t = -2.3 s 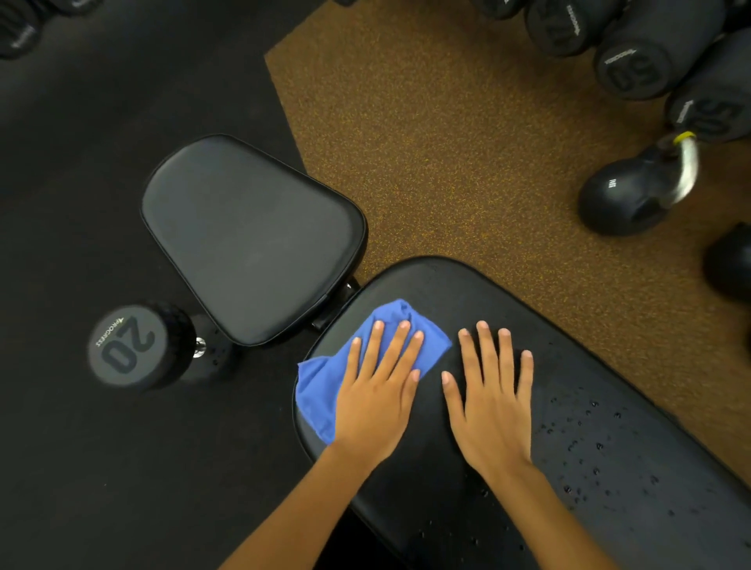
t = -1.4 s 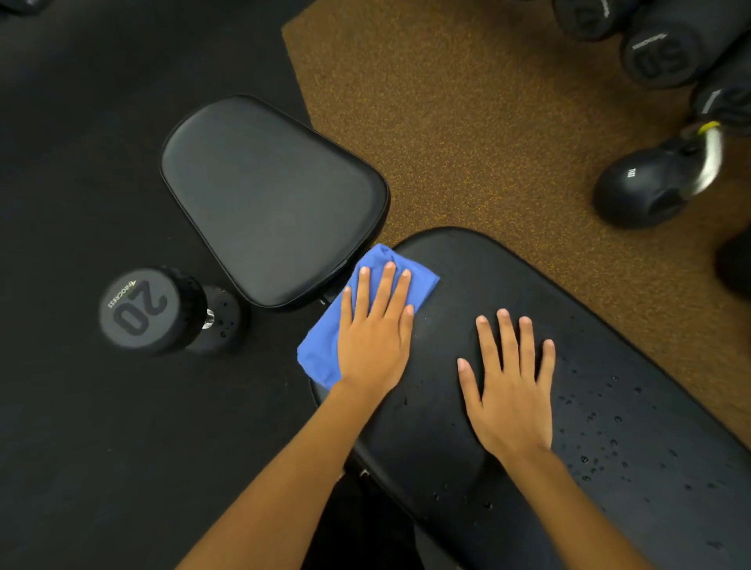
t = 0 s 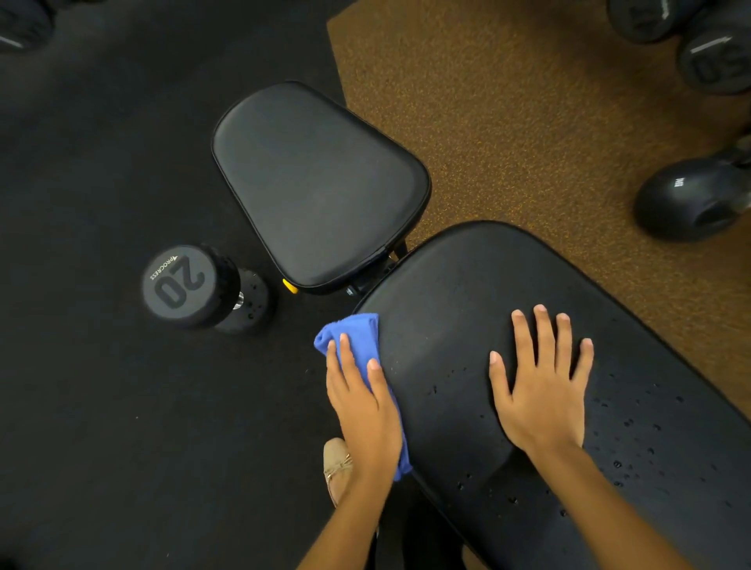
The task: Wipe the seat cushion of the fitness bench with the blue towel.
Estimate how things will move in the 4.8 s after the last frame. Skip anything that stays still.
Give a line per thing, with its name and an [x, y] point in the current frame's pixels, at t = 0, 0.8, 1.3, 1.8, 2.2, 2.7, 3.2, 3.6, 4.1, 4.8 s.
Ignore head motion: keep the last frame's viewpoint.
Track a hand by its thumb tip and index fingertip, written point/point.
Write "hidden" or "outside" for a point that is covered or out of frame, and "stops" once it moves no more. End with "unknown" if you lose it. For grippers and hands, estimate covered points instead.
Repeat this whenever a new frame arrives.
blue towel: [366, 382] [374, 351] [423, 305] [453, 289] [468, 276] [488, 349] [508, 354] [549, 345] [553, 331] [559, 319]
left hand: [372, 362]/[340, 331] [410, 330]/[388, 302] [475, 299]/[465, 268] [510, 287]/[503, 257] [525, 276]/[519, 247] [552, 342]/[532, 316] [479, 303]/[480, 268] [498, 305]/[479, 280] [499, 307]/[480, 278] [499, 308]/[481, 274]
right hand: [501, 355]/[527, 315] [500, 355]/[527, 315] [501, 353]/[534, 313] [499, 356]/[547, 319] [508, 356]/[547, 319] [586, 349]/[597, 314] [484, 320]/[528, 303] [531, 311]/[569, 283] [535, 294]/[567, 267] [555, 276]/[573, 273]

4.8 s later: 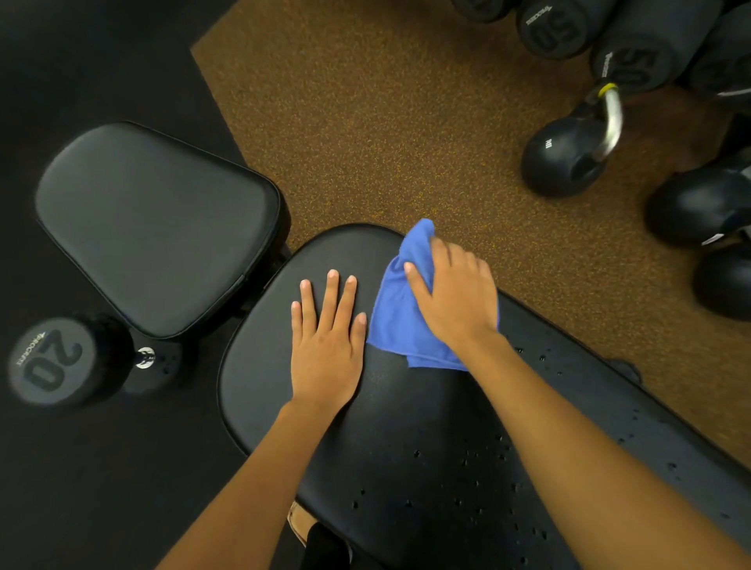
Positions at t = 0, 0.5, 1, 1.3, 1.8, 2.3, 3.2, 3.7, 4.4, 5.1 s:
blue towel: [431, 306] [447, 303] [457, 321] [455, 398] [449, 432] [430, 486] [403, 496] [407, 493] [411, 459] [437, 460]
left hand: [361, 312]/[346, 280] [361, 312]/[347, 281] [360, 316]/[347, 280] [361, 316]/[348, 277] [353, 354]/[345, 311] [352, 353]/[346, 309] [352, 354]/[346, 309] [354, 352]/[347, 311] [354, 357]/[346, 312] [373, 403]/[364, 360]
right hand: [412, 266]/[437, 257] [431, 248]/[450, 256] [439, 279]/[462, 259] [419, 376]/[427, 326] [413, 413]/[414, 360] [395, 461]/[398, 405] [364, 467]/[386, 413] [375, 461]/[401, 410] [386, 430]/[409, 382] [410, 434]/[418, 379]

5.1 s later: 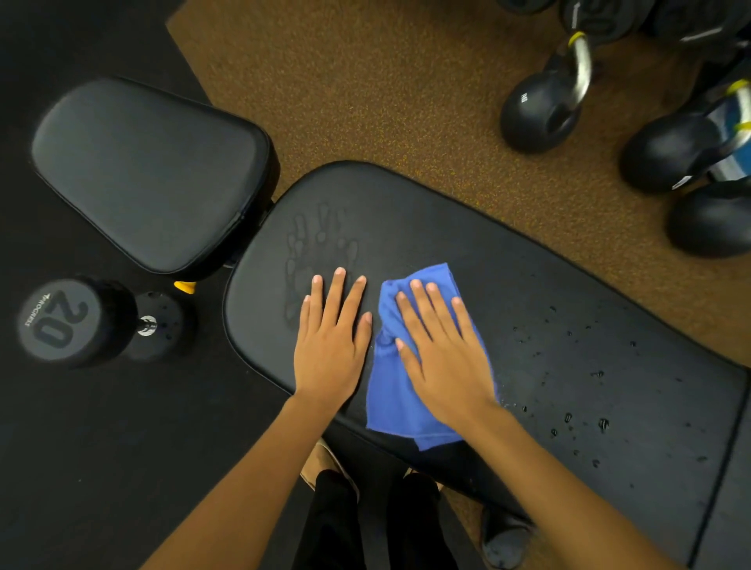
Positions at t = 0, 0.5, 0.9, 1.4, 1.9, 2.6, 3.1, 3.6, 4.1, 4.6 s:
blue towel: [427, 358] [430, 360] [433, 325] [422, 340] [353, 314] [332, 269] [372, 261] [426, 276] [461, 294] [491, 290]
left hand: [367, 313]/[357, 281] [367, 313]/[357, 281] [367, 314]/[357, 280] [459, 337]/[438, 291] [389, 294]/[351, 269] [370, 261]/[341, 225] [411, 258]/[391, 219] [466, 279]/[459, 234] [498, 301]/[501, 256] [529, 298]/[537, 255]
right hand: [402, 337]/[407, 292] [403, 342]/[408, 296] [406, 302]/[424, 265] [483, 317]/[492, 282] [481, 320]/[490, 281] [481, 320]/[492, 279] [483, 318]/[491, 279] [535, 319]/[553, 283] [559, 331]/[586, 296] [566, 336]/[593, 300]

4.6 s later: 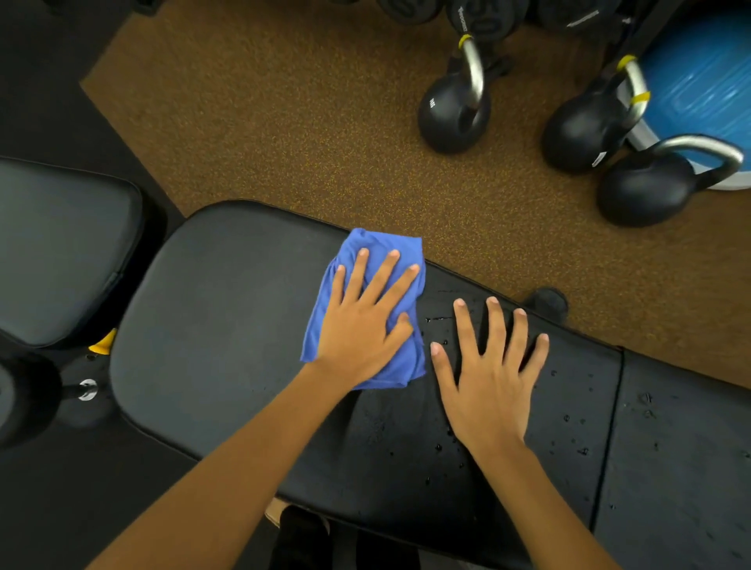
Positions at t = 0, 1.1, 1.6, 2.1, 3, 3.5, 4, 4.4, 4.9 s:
blue towel: [368, 309] [370, 279] [438, 306] [415, 324] [373, 371] [332, 398] [307, 412] [318, 414] [397, 464]
left hand: [405, 312]/[410, 267] [409, 256]/[397, 246] [491, 291]/[477, 283] [447, 332]/[448, 290] [403, 368]/[389, 323] [363, 392]/[350, 347] [338, 407]/[331, 361] [346, 407]/[339, 361] [424, 451]/[425, 402]
right hand: [443, 344]/[468, 303] [473, 368]/[500, 328] [472, 370]/[500, 338] [473, 373]/[499, 331] [486, 372]/[503, 328] stops

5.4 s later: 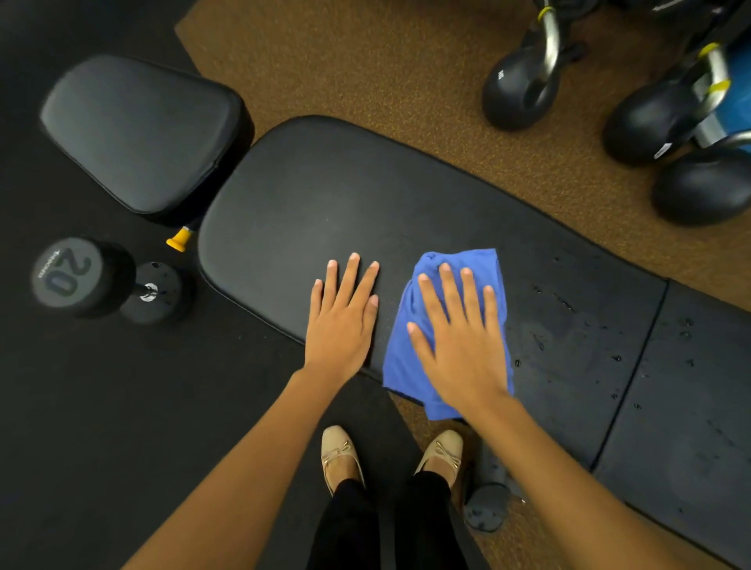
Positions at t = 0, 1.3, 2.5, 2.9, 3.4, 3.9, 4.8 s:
blue towel: [449, 331] [492, 388] [514, 304] [457, 295] [485, 254] [514, 240] [539, 291]
right hand: [415, 323]/[432, 278] [456, 419]/[430, 377] [482, 296]/[482, 261] [425, 293]/[419, 259] [454, 248]/[457, 219] [494, 213]/[500, 189] [511, 279]/[519, 243]

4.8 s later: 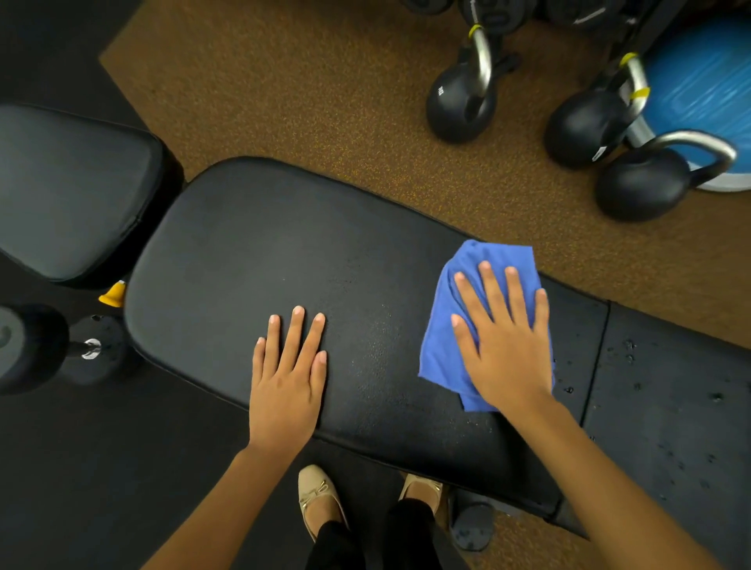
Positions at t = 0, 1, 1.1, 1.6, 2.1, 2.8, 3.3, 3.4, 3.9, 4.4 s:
blue towel: [487, 326] [440, 408] [477, 412] [442, 403] [451, 408] [328, 380] [289, 362] [286, 350] [354, 347] [410, 328]
left hand: [322, 351]/[315, 315] [320, 352]/[315, 316] [322, 353]/[315, 315] [321, 350]/[315, 315] [506, 413]/[469, 359] [359, 376]/[346, 334] [319, 349]/[304, 311] [318, 334]/[295, 299] [391, 334]/[372, 297] [447, 317]/[428, 281]
right hand: [458, 317]/[464, 277] [404, 419]/[403, 371] [443, 410]/[442, 364] [408, 405]/[414, 359] [548, 389]/[558, 345] [553, 395]/[571, 352] [554, 395]/[570, 352] [552, 394]/[568, 351] [550, 393]/[567, 350] [611, 378]/[625, 338]

